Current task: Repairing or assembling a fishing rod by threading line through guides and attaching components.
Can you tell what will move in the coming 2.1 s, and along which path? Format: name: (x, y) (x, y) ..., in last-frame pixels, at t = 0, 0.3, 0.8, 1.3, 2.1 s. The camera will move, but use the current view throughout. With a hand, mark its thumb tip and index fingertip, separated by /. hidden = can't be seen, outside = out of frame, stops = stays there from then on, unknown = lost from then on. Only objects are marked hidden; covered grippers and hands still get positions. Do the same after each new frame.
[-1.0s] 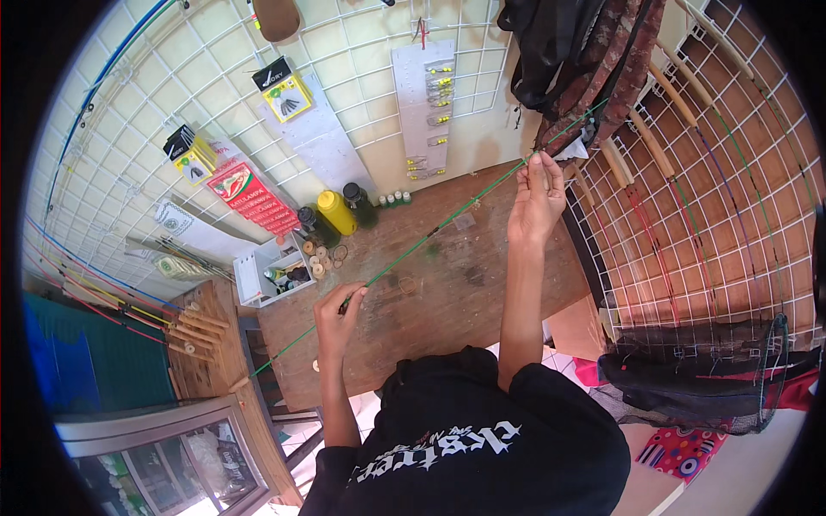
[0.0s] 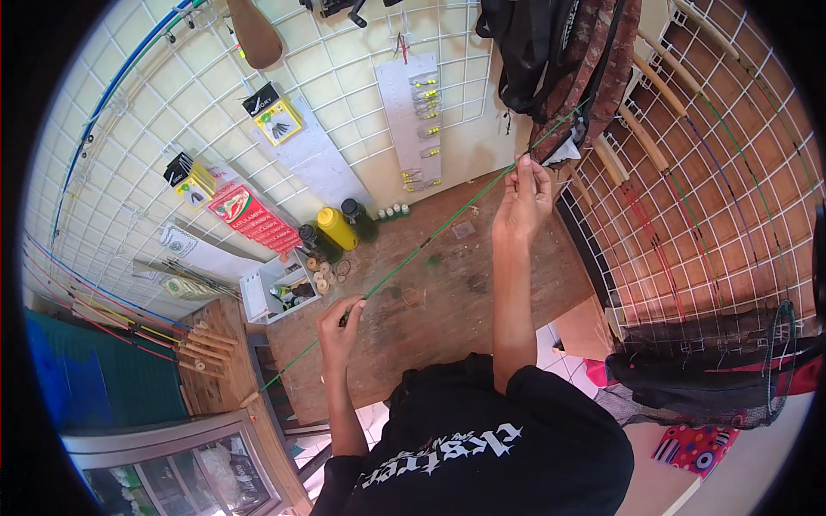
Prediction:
green fishing rod: (425, 243) (428, 243) (431, 243) (436, 247) (411, 301)
left hand: (361, 303)/(361, 298) (363, 304)/(362, 299) (364, 303)/(363, 299) (369, 304)/(367, 300) (368, 336)/(364, 330)
right hand: (525, 161)/(531, 163) (531, 159)/(534, 154) (538, 161)/(539, 157) (570, 151)/(567, 148) (593, 172)/(588, 166)

